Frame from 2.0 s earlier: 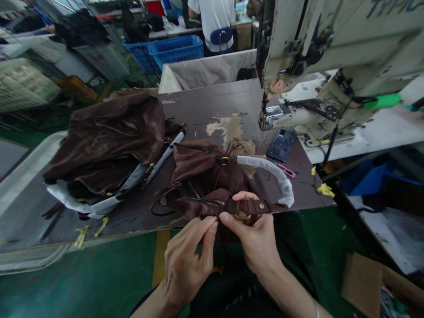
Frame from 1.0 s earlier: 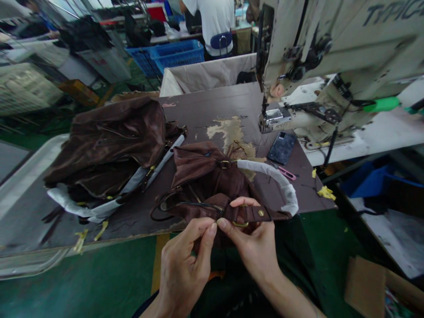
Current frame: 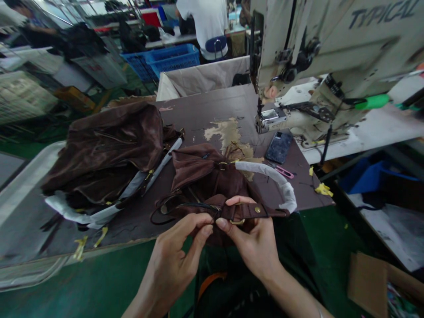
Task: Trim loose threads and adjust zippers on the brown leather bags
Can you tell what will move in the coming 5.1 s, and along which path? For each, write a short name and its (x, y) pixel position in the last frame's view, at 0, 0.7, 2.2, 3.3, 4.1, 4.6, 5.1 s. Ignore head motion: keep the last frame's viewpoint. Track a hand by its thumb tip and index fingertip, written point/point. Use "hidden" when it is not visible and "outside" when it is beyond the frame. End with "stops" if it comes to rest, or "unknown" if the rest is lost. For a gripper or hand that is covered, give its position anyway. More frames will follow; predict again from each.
sewing needle with thread: (216, 217) (214, 220) (212, 220) (218, 215) (216, 216) (221, 208) (224, 212)
left hand: (210, 231)/(212, 223) (209, 236)/(212, 225) (207, 239)/(210, 230) (210, 230)/(211, 233) (221, 205)/(217, 214) (229, 198)/(225, 206) (228, 202)/(227, 208)
right hand: (221, 224)/(228, 205) (220, 226)/(226, 207) (216, 227)/(225, 210) (221, 228)/(228, 208) (219, 233)/(224, 214) (225, 226)/(230, 210) (227, 219)/(234, 210)

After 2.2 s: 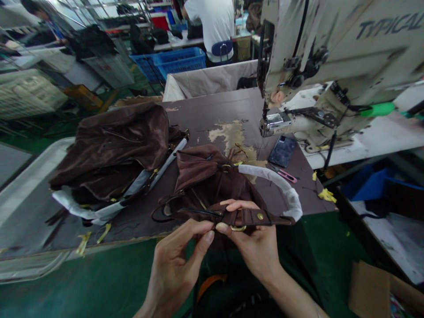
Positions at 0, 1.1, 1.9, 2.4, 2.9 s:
sewing needle with thread: (217, 221) (222, 216) (221, 217) (226, 209) (229, 213)
left hand: (211, 239)/(214, 230) (214, 231)/(216, 233) (226, 206)/(222, 215) (234, 199)/(230, 207) (234, 203)/(232, 209)
right hand: (221, 228)/(230, 211) (226, 229)/(233, 210) (224, 233)/(229, 215) (231, 226)/(235, 211) (233, 220)/(239, 212)

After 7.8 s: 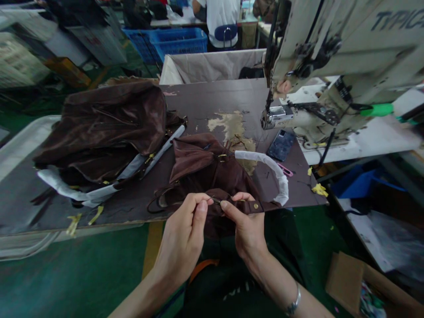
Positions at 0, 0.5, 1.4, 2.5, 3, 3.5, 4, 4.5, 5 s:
brown leather bag with white-wrapped handle: (216, 177) (226, 172) (235, 161) stops
left hand: (205, 205)/(209, 204) (214, 176)/(219, 176) (233, 175)/(234, 179) unknown
right hand: (226, 202)/(235, 200) (239, 196)/(250, 196) (240, 189)/(247, 187) (241, 188)/(248, 186) (240, 186)/(246, 185) (239, 188)/(245, 186) stops

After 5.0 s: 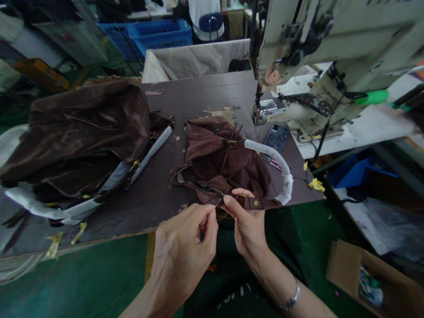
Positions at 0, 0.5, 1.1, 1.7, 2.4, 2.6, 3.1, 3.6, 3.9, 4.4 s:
left hand: (215, 216)/(215, 219) (217, 215)/(216, 217) (215, 215)/(215, 211) (215, 216)/(216, 207) (214, 212)/(216, 206) (213, 213)/(217, 207) (214, 216)/(216, 208) stops

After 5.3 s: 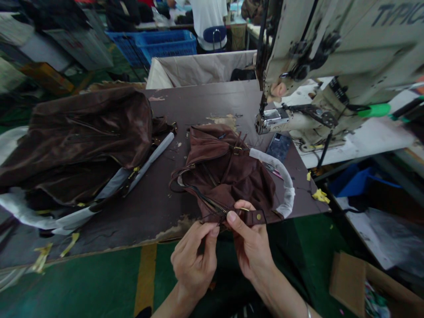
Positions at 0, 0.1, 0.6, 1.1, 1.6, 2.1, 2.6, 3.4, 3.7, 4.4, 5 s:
left hand: (213, 232)/(216, 226) (215, 234)/(218, 228) (217, 241)/(218, 228) (217, 237)/(217, 227) (215, 236)/(217, 229) (213, 234)/(215, 229) (209, 229)/(215, 226) (210, 226)/(217, 224) stops

